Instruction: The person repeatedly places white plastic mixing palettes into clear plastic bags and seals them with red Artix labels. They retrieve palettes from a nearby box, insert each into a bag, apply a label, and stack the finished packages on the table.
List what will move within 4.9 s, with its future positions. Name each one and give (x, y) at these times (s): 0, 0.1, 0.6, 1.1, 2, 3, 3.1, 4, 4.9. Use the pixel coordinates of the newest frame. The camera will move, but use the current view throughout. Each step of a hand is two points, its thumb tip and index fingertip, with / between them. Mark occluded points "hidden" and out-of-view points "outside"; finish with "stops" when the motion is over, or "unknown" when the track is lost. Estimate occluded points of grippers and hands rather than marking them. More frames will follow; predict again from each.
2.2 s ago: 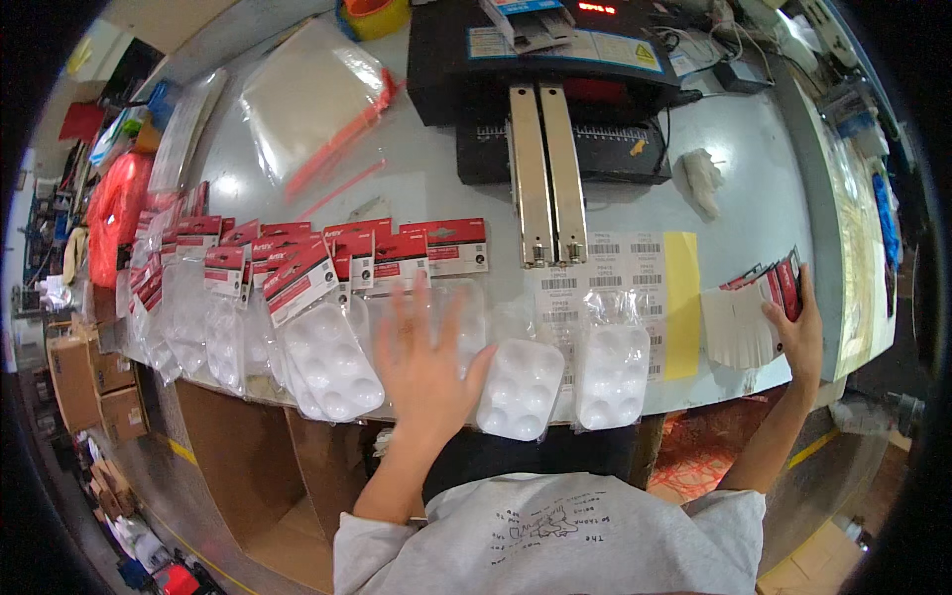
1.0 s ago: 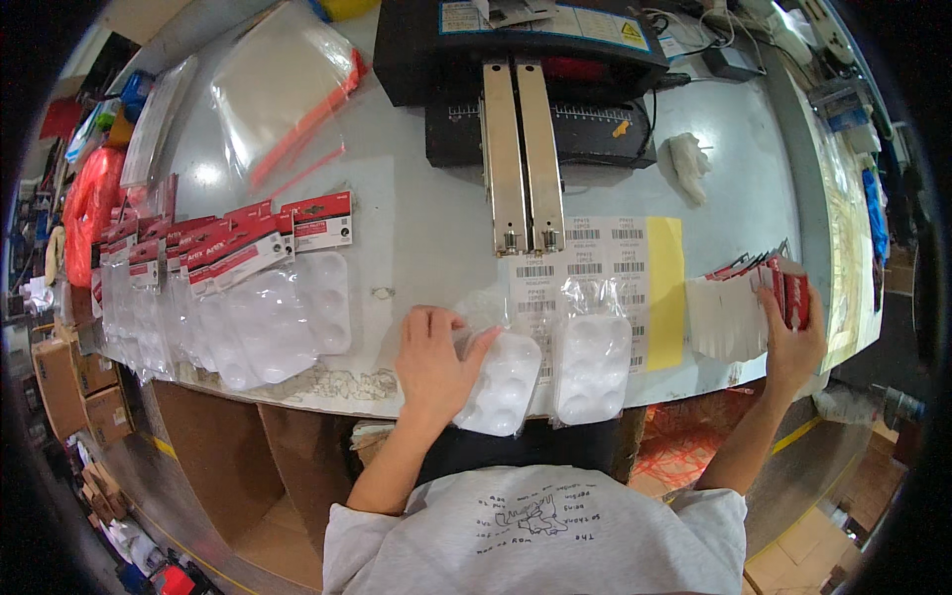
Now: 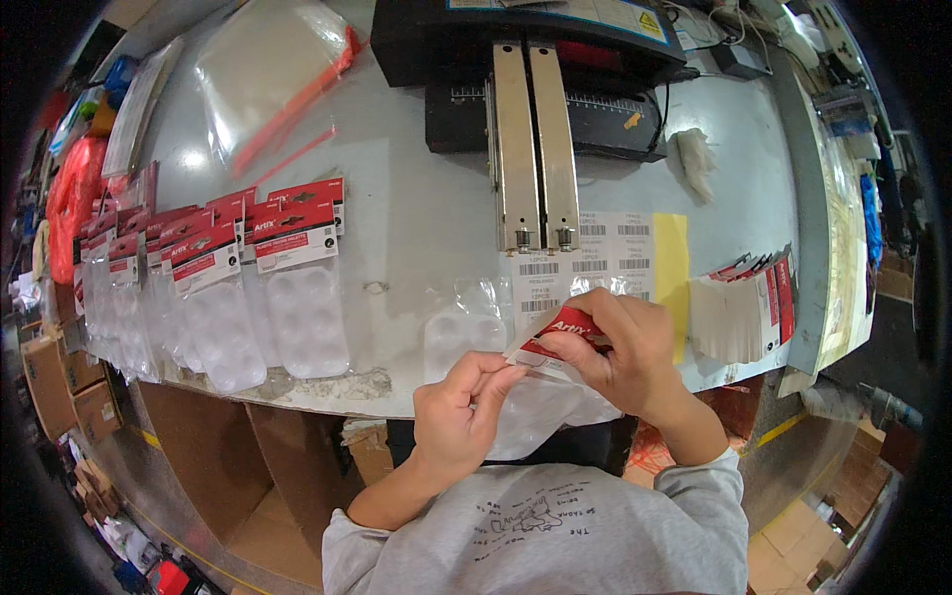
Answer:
bagged white mixing palette: (530, 415) (533, 413) (521, 392) (524, 367) (317, 342) stops
bagged white mixing palette: (458, 342) (458, 342) (458, 342) (458, 342) (458, 342) (545, 411) (542, 412) (509, 393) (381, 333)
red Artix header card: (559, 336) (563, 338) (522, 301) (511, 268) (286, 254) stops
red Artix header card: hidden hidden hidden hidden (781, 286) (589, 335) (591, 336) (526, 307) (369, 244)
left hand: (513, 371)/(506, 363) (516, 369)/(508, 365) (460, 334)/(466, 336) (461, 294)/(466, 316) (287, 280)/(265, 277) (531, 375)/(535, 364) (529, 371)/(527, 362) (466, 339)/(472, 339) (359, 267)/(347, 265)
right hand: (539, 345)/(577, 325) (539, 353)/(585, 335) (580, 338)/(574, 347) (571, 293)/(569, 305) (775, 272)/(809, 251) (559, 356)/(581, 316) (554, 361)/(584, 325) (588, 345)/(582, 348) (741, 258)/(766, 231)

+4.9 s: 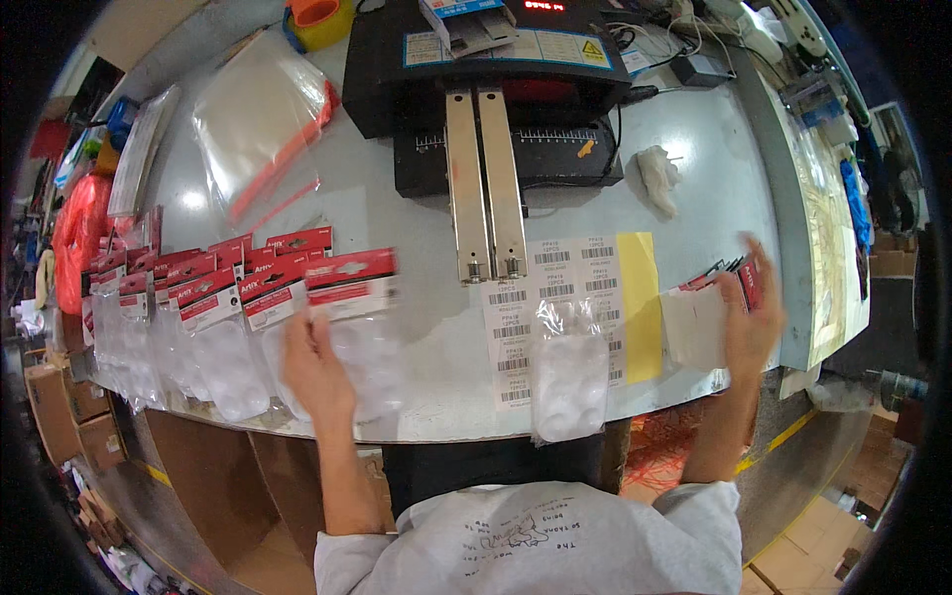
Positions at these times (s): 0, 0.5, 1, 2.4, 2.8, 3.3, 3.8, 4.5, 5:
bagged white mixing palette: (570, 384) (578, 382) (530, 429) (498, 419) (486, 358) (364, 362) stops
bagged white mixing palette: hidden hidden hidden (569, 386) (569, 386) (569, 386) (585, 390) (523, 423) (502, 407)
red Artix header card: (748, 283) (749, 285) (551, 361) (483, 332) (466, 265) (342, 284) stops
red Artix header card: hidden hidden hidden hidden hidden (750, 288) (751, 299) (535, 358) (507, 325)
left hand: (344, 304)/(333, 303) (538, 343)/(523, 342) (515, 395)/(518, 388) (437, 362)/(449, 378) (428, 287)/(433, 315) (442, 329)/(412, 304) (567, 347)/(551, 342) (504, 386)/(506, 392) (454, 360)/(463, 364)
right hand: (706, 265)/(731, 235) (721, 282)/(759, 257) (530, 370)/(567, 344) (547, 356)/(541, 363) (534, 286)/(523, 300) (732, 308)/(777, 266) (717, 315)/(765, 275) (538, 381)/(566, 358) (556, 361)/(555, 364)

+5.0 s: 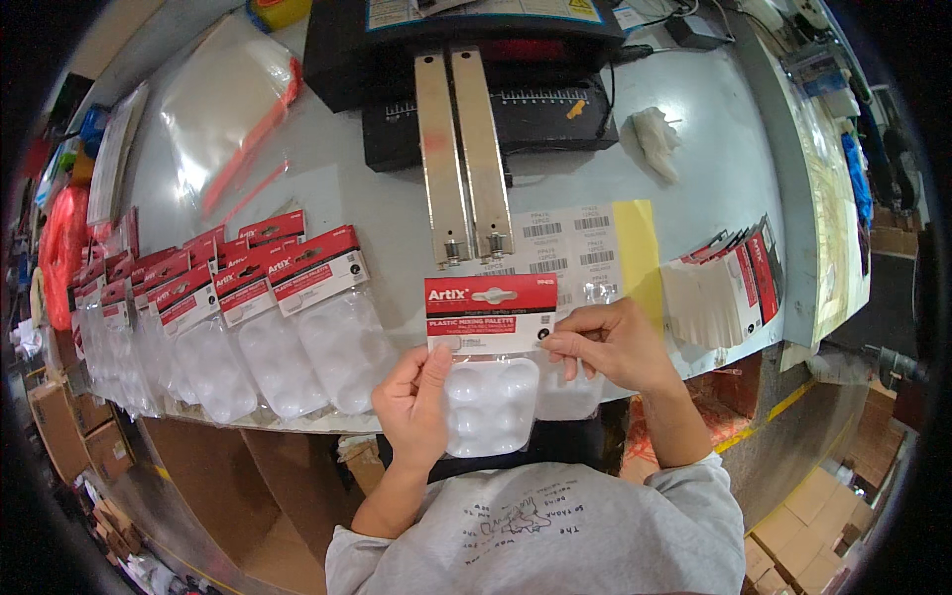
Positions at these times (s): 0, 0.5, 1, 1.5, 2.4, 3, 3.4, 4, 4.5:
bagged white mixing palette: (489, 405) (475, 365) (469, 349) (475, 345) (410, 334) stops
bagged white mixing palette: (570, 390) (570, 390) (570, 390) (570, 390) (590, 370) (519, 436) (504, 419) (490, 412) (473, 339)
red Artix header card: (491, 314) (454, 262) (448, 243) (454, 238) (378, 246) stops
red Artix header card: hidden hidden hidden hidden (759, 266) (550, 342) (540, 354) (480, 315) (454, 239)
left hand: (440, 347)/(450, 349) (405, 293)/(421, 316) (404, 269)/(413, 298) (411, 268)/(419, 297) (544, 323)/(532, 319) (494, 385)/(505, 369) (489, 375)/(489, 372) (429, 344)/(439, 361) (406, 282)/(415, 300)
right hand: (550, 343)/(550, 345) (526, 282)/(523, 304) (521, 261)/(516, 276) (525, 262)/(519, 276) (724, 287)/(773, 242) (544, 370)/(559, 306) (533, 366)/(542, 337) (549, 345)/(546, 354) (542, 266)/(532, 265)

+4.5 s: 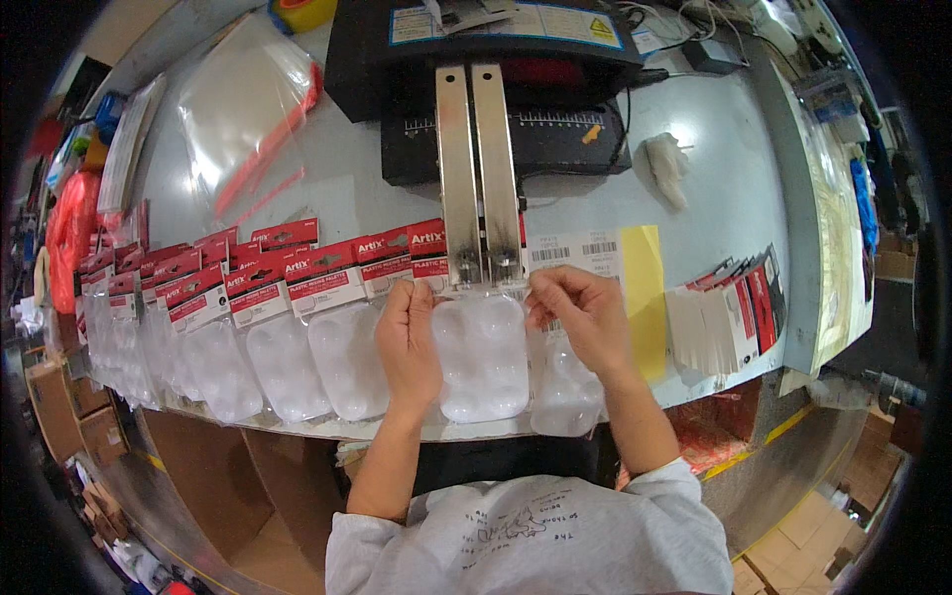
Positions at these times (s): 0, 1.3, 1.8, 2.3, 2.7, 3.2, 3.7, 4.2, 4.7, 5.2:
bagged white mixing palette: (480, 357) (368, 362) (368, 362) (368, 362) hidden hidden hidden hidden hidden hidden
bagged white mixing palette: (564, 390) (511, 440) (479, 418) (482, 351) (427, 386) hidden hidden hidden hidden hidden
red Artix header card: (466, 256) (334, 281) (334, 281) (334, 281) (334, 281) hidden hidden hidden hidden hidden
red Artix header card: hidden (532, 377) (481, 334) (467, 256) (383, 299) hidden hidden hidden hidden hidden
left hand: (416, 296)/(424, 314) (491, 390)/(491, 390) (428, 366)/(442, 375) (421, 279)/(434, 299) (392, 349)/(352, 316) (381, 340)/(387, 293) (614, 357)/(665, 315) (720, 385)/(776, 330) (750, 412)/(783, 311) (758, 494)/(769, 417)
right hand: (550, 288)/(541, 285) (522, 385)/(549, 363) (548, 373)/(543, 382) (533, 281)/(523, 292) (516, 344)/(512, 334) (634, 456)/(641, 445) (425, 570)/(445, 594) (411, 560)/(434, 572) (411, 550)/(442, 566) (416, 554)/(440, 570)

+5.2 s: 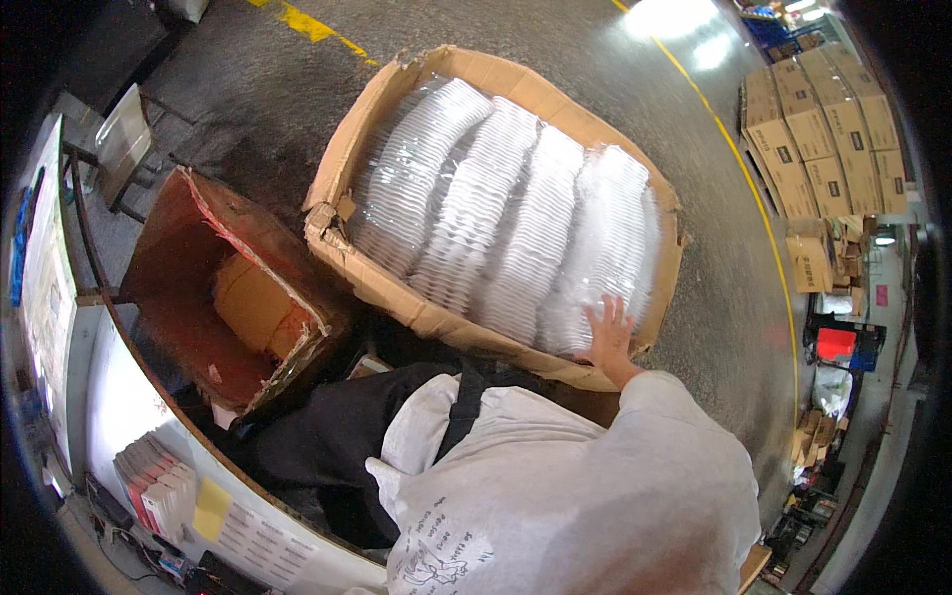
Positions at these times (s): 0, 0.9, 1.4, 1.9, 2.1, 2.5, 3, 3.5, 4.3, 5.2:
stack of bagged white palettes: (580, 317) (583, 320) (581, 319) (580, 309) (529, 275) (461, 270) (448, 272) (443, 275) (327, 585) (318, 582)
left hand: outside outside outside outside (264, 576)/(246, 573) (448, 365)/(442, 334) (509, 277)/(513, 310) (480, 287)/(470, 285) (353, 574)/(345, 547) (350, 557)/(363, 550)
right hand: (578, 358)/(589, 312) (581, 349)/(583, 306) (578, 341)/(585, 301) (597, 313)/(595, 264) (558, 275)/(556, 216) (466, 264)/(469, 215) (450, 281)/(462, 235) (448, 291)/(449, 243) (329, 557)/(283, 542) (289, 559)/(248, 560)

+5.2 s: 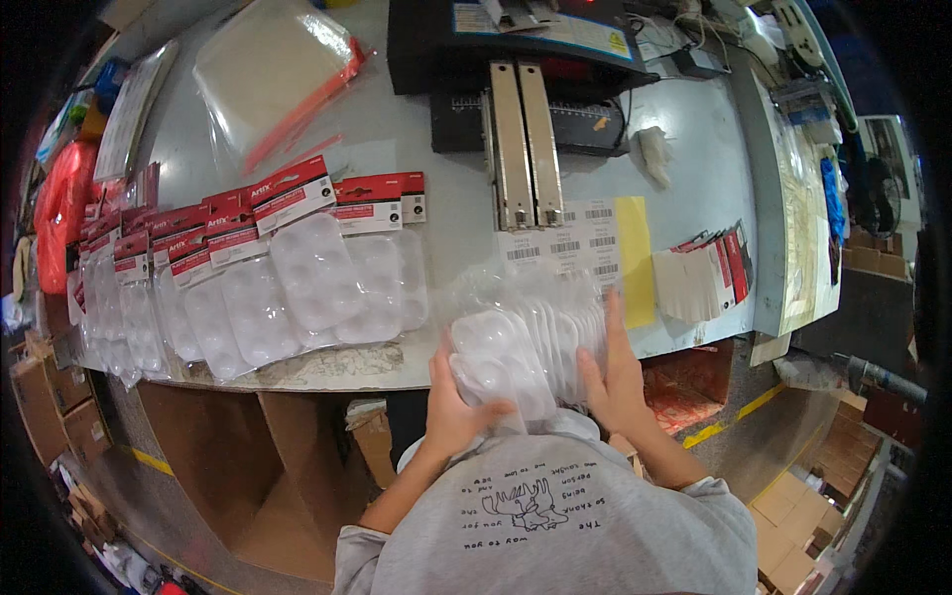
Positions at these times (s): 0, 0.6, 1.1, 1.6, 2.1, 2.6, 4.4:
stack of bagged white palettes: (528, 345) (498, 340) (507, 339) (551, 347) (530, 382) (537, 371) (560, 385)
left hand: (515, 406)/(450, 336) (464, 371)/(396, 299) (491, 352)/(425, 310) (487, 344)/(464, 309) (419, 429)/(459, 358) (506, 454)/(470, 357) (427, 388)/(479, 358)
right hand: (580, 359)/(616, 293) (547, 354)/(599, 279) (540, 356)/(584, 277) (591, 360)/(625, 289) (567, 386)/(593, 315) (577, 390)/(607, 322) (656, 309)/(604, 291)

